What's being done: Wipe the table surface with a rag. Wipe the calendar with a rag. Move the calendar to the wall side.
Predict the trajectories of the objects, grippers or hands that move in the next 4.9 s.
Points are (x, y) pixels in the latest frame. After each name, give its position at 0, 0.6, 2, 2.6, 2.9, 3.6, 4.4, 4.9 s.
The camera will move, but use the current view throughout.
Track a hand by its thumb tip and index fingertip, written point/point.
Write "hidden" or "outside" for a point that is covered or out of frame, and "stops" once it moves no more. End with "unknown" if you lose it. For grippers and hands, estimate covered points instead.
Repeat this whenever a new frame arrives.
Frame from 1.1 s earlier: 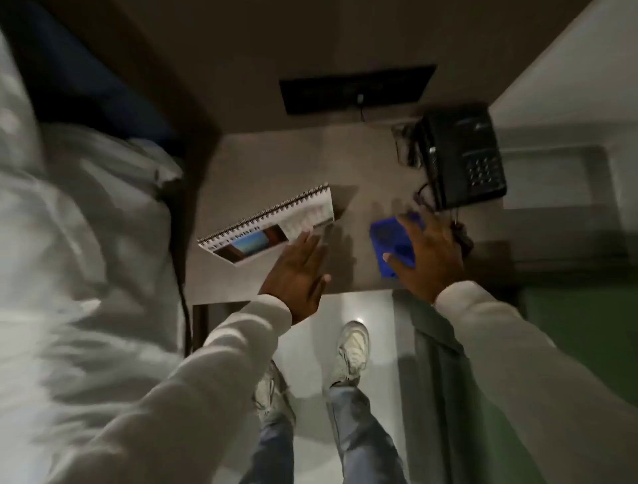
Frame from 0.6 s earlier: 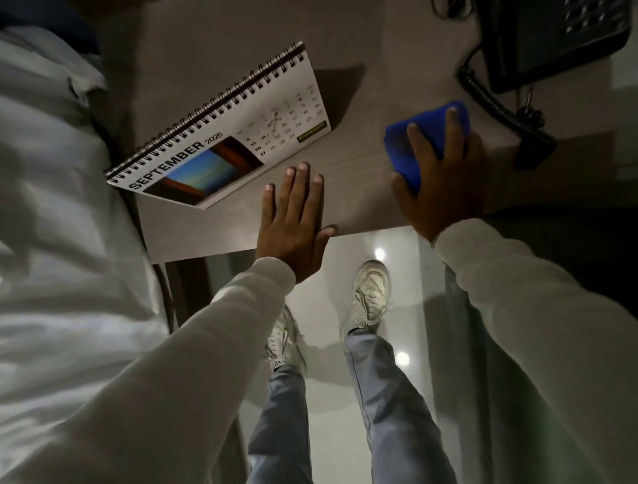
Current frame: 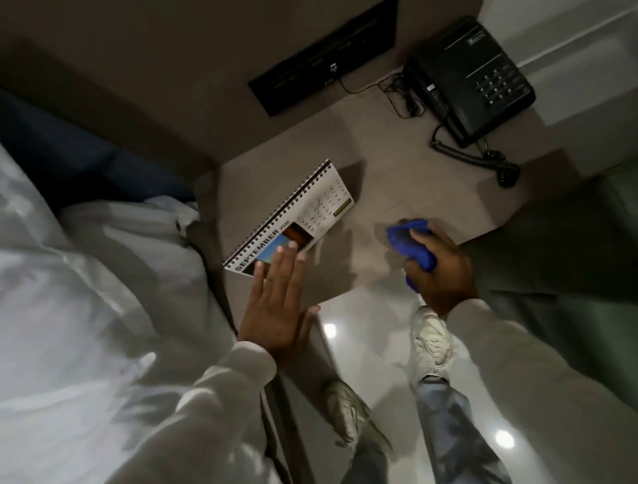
blue rag: (413, 248) (333, 241) (332, 229) (314, 246) (343, 201) (405, 222) (424, 201) (404, 219)
spiral-bound desk calendar: (294, 222) (301, 232) (306, 231) (308, 229) (303, 231) (321, 218) (321, 218) (281, 237)
left hand: (317, 303)/(300, 256) (297, 247)/(296, 186) (303, 251)/(300, 187) (305, 255)/(304, 188) (303, 256)/(303, 190) (321, 253)/(311, 193) (377, 266)/(346, 237) (206, 283)/(239, 265)
right hand: (409, 264)/(414, 233) (324, 240)/(341, 219) (306, 235)/(327, 213) (285, 252)/(309, 231) (317, 202)/(339, 181) (404, 239)/(399, 209) (410, 222)/(416, 185) (330, 154)/(329, 160)

